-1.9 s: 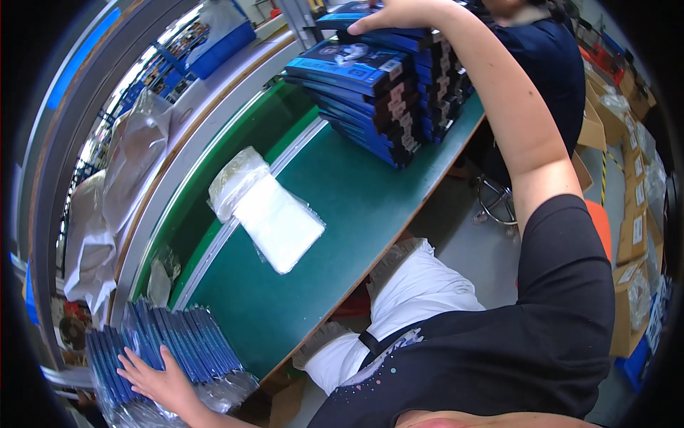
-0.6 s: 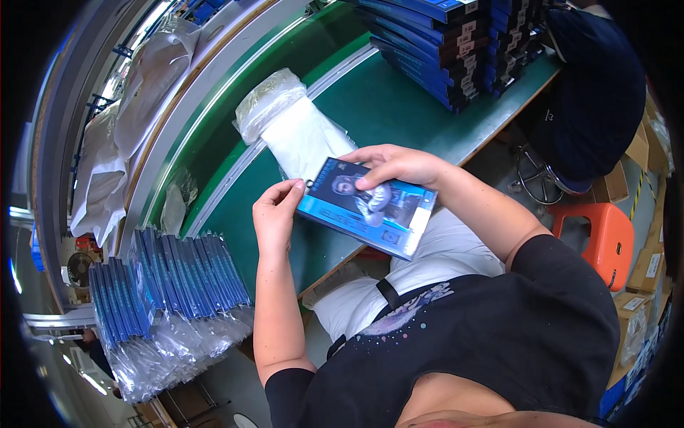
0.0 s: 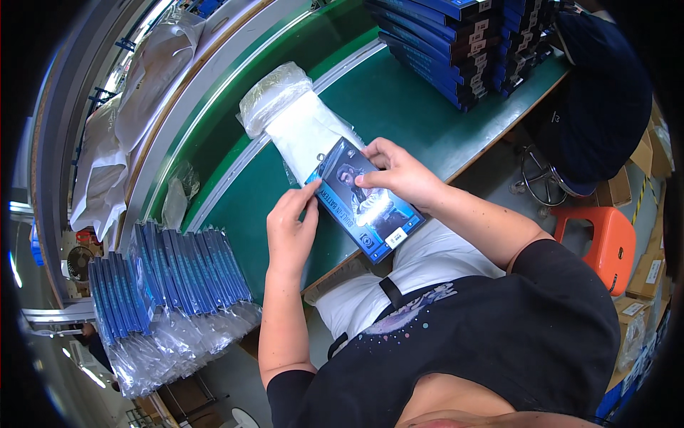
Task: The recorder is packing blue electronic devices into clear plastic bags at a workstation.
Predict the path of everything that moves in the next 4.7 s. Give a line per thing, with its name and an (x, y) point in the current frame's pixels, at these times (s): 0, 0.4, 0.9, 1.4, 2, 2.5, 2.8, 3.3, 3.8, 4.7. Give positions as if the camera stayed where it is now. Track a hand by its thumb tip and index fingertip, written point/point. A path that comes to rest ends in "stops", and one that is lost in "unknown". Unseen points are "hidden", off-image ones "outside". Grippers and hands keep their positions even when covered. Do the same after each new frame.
blue battery box: (363, 199) (329, 204) (410, 133) (85, 286) hidden hidden hidden hidden hidden hidden
clear plastic bag: (313, 144) (267, 166) (407, 144) (92, 296) hidden hidden hidden hidden hidden hidden
blue battery box: hidden outside outside outside (504, 20) (385, 209) (358, 200) (367, 207) (359, 211) (345, 218)
clear plastic bag: hidden (311, 131) (311, 131) (311, 131) (311, 131) (307, 141) (306, 136) (310, 138) (311, 141) (287, 186)
left hand: (313, 200)/(314, 178) (294, 185)/(303, 174) (297, 210)/(346, 195) (121, 318)/(102, 306) (247, 227)/(234, 208) (312, 182)/(314, 170) (303, 178)/(304, 172) (294, 177)/(295, 171) (291, 182)/(292, 171) (308, 190)/(313, 176)
right hand: (358, 179)/(360, 163) (367, 227)/(352, 180) (361, 208)/(343, 218) outside outside (387, 168)/(367, 167) (351, 176)/(333, 165) (355, 184)/(336, 171) (350, 186)/(337, 163) (360, 212)/(358, 194)

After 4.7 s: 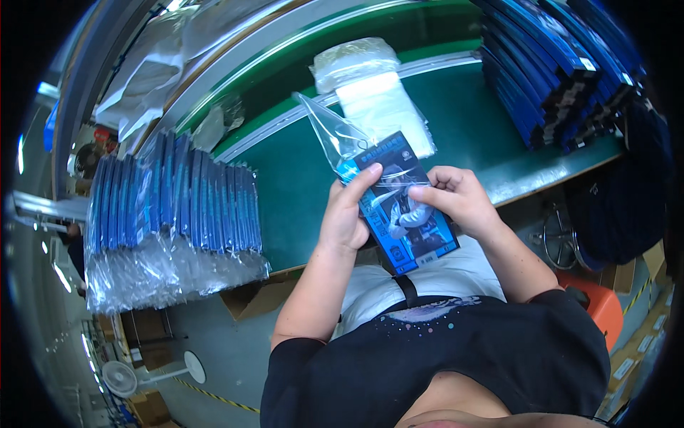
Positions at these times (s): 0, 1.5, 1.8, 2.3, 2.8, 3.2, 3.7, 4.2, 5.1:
blue battery box: (399, 203) (134, 193) (137, 193) (141, 185) hidden hidden hidden hidden hidden
clear plastic bag: (358, 150) (81, 255) (120, 209) (130, 195) hidden hidden hidden hidden hidden
blue battery box: hidden hidden hidden hidden hidden hidden (497, 124) (418, 199) (407, 210)
clear plastic bag: (387, 112) (387, 112) (387, 112) (387, 112) (387, 112) (387, 112) (394, 125) (390, 116) (391, 141)
left hand: (371, 163)/(376, 152) (144, 255)/(111, 212) (150, 208)/(128, 189) (166, 222)/(135, 212) (267, 244)/(258, 229) (366, 169)/(378, 158) (371, 155)/(372, 148) (356, 158)/(359, 150) (351, 183)/(353, 170)
right hand: (413, 203)/(414, 185) (305, 133)/(299, 87) (194, 110)/(193, 104) (169, 111)/(172, 141) outside (515, 38)/(524, 9) (495, 106)/(456, 122) (424, 178)/(404, 160) (417, 196)/(417, 168)

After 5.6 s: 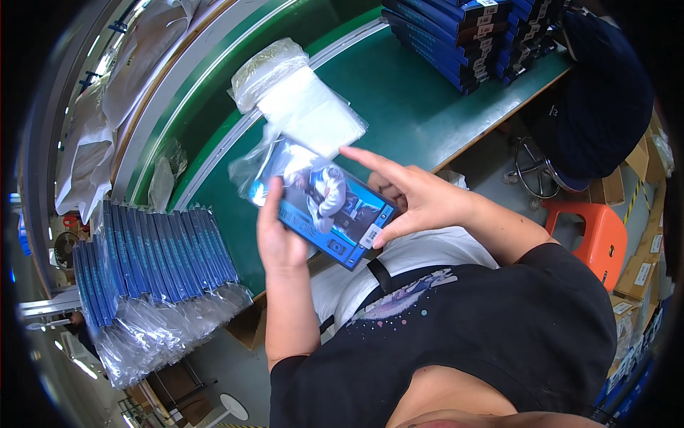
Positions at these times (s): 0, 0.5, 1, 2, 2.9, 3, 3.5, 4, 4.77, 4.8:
blue battery box: (321, 202) (416, 165) (310, 198) hidden hidden hidden hidden hidden hidden hidden
clear plastic bag: (294, 184) (408, 170) (309, 206) hidden hidden hidden hidden hidden hidden hidden
blue battery box: hidden hidden hidden hidden (376, 207) (368, 207) (375, 187) (371, 184) (421, 148) (390, 158)
clear plastic bag: (313, 110) (313, 110) (313, 110) (313, 110) (311, 112) (315, 110) (311, 114) (330, 131) (414, 154) (387, 164)
left hand: (280, 180)/(290, 163) (306, 202)/(357, 185) (272, 265)/(254, 220) (257, 205)/(257, 189) (309, 159)/(306, 151) (313, 161)/(309, 152) (303, 166)/(306, 159) (316, 191)/(308, 166) (309, 194)/(345, 177) (307, 196)/(342, 183)
right hand: (379, 241)/(347, 151) (356, 229)/(333, 218) (379, 131)/(373, 124) outside (376, 161)/(352, 155) (362, 169)/(344, 156) (368, 159)/(354, 135) (370, 164)/(387, 168) (370, 199)/(346, 186) (357, 233)/(331, 226)

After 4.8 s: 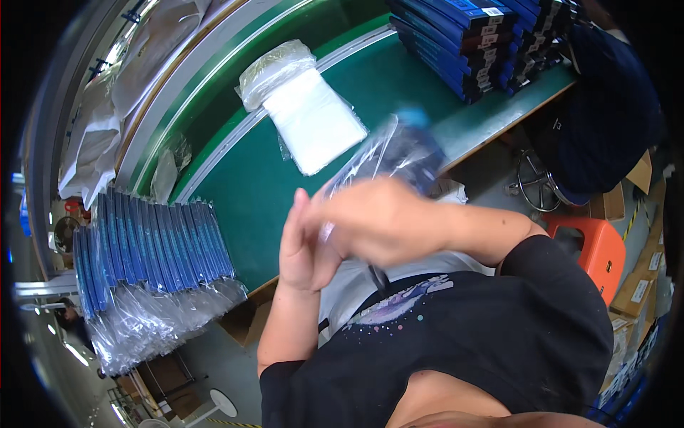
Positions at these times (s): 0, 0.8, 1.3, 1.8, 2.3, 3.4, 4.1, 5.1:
blue battery box: (387, 163) (159, 209) (93, 246) (101, 249) hidden hidden hidden hidden
clear plastic bag: (382, 168) (141, 227) (76, 268) (93, 270) hidden hidden hidden hidden
blue battery box: (468, 10) (468, 10) (468, 10) hidden hidden (372, 90) (327, 171) (323, 188)
clear plastic bag: (314, 122) (314, 122) (314, 122) (314, 122) (314, 122) (313, 119) (302, 109) (294, 136)
left hand: (304, 196)/(338, 186) (164, 288)/(125, 253) (114, 266)/(87, 261) (109, 297)/(89, 281) (280, 202)/(278, 185) (289, 153)/(290, 145) (272, 146)/(274, 145) (274, 174)/(284, 159)
right hand: (351, 234)/(325, 226) (197, 108)/(203, 115) (99, 162)/(105, 158) (105, 169)/(121, 187) outside (368, 50)/(344, 87) (326, 154)/(307, 140) (327, 175)/(351, 177)

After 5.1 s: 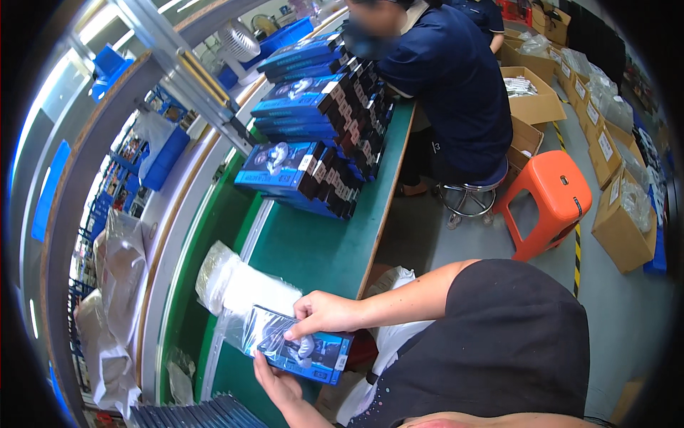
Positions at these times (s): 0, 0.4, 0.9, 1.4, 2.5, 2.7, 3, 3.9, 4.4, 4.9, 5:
blue battery box: (297, 345) (245, 323) (293, 325) (261, 369) outside hidden hidden hidden hidden hidden hidden
clear plastic bag: (256, 321) (254, 328) (294, 330) (262, 376) outside hidden hidden hidden hidden hidden hidden
blue battery box: hidden hidden hidden (233, 360) (233, 360) (233, 360) (243, 347) (317, 260) (326, 325) (321, 330) (316, 325)
left hand: (259, 353)/(261, 339) (264, 355)/(276, 333) (284, 370)/(282, 349) (274, 417)/(241, 386) outside (221, 389)/(200, 383) (279, 346)/(247, 350) (287, 335)/(284, 322) (270, 333)/(266, 326) (264, 335)/(263, 329) (265, 338)/(263, 331)
right hand: (290, 337)/(308, 327) (292, 337)/(255, 300) (306, 386)/(282, 384) (288, 291)/(287, 293) (301, 307)/(303, 311) (294, 320)/(295, 322) (301, 312)/(304, 313) (315, 251)/(310, 245) (314, 307)/(295, 306) (301, 319)/(287, 313) (298, 316)/(284, 306)

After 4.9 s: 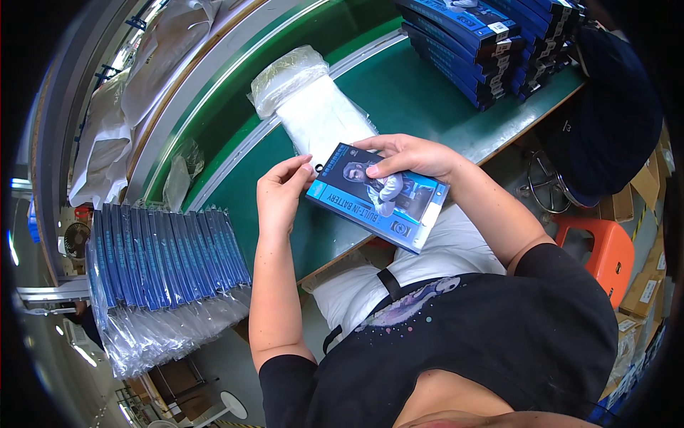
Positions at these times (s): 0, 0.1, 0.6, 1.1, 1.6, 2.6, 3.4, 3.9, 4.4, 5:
blue battery box: (377, 197) (375, 188) (368, 209) (359, 190) (350, 209) (350, 178) (92, 268) (95, 263) hidden hidden
clear plastic bag: (323, 121) (322, 119) (325, 123) (321, 122) (295, 163) (347, 191) (96, 282) (98, 279) hidden hidden
blue battery box: (470, 18) (470, 18) (470, 18) (470, 18) (470, 18) (470, 18) (470, 18) (470, 18) (441, 5) (398, 212)
left hand: (307, 166)/(308, 158) (305, 169)/(307, 160) (298, 165)/(299, 156) (298, 177)/(302, 160) (301, 182)/(313, 170) (327, 233)/(319, 184) (98, 289)/(85, 277) (302, 200)/(302, 186) (330, 168)/(331, 153) (328, 161)/(328, 155)
right hand: (369, 172)/(350, 155) (368, 166)/(351, 146) (365, 184)/(346, 160) (358, 169)/(351, 138) (353, 199)/(358, 192) (395, 167)/(382, 140) (397, 153)/(396, 146) outside (430, 11)/outside (387, 175)/(362, 163)

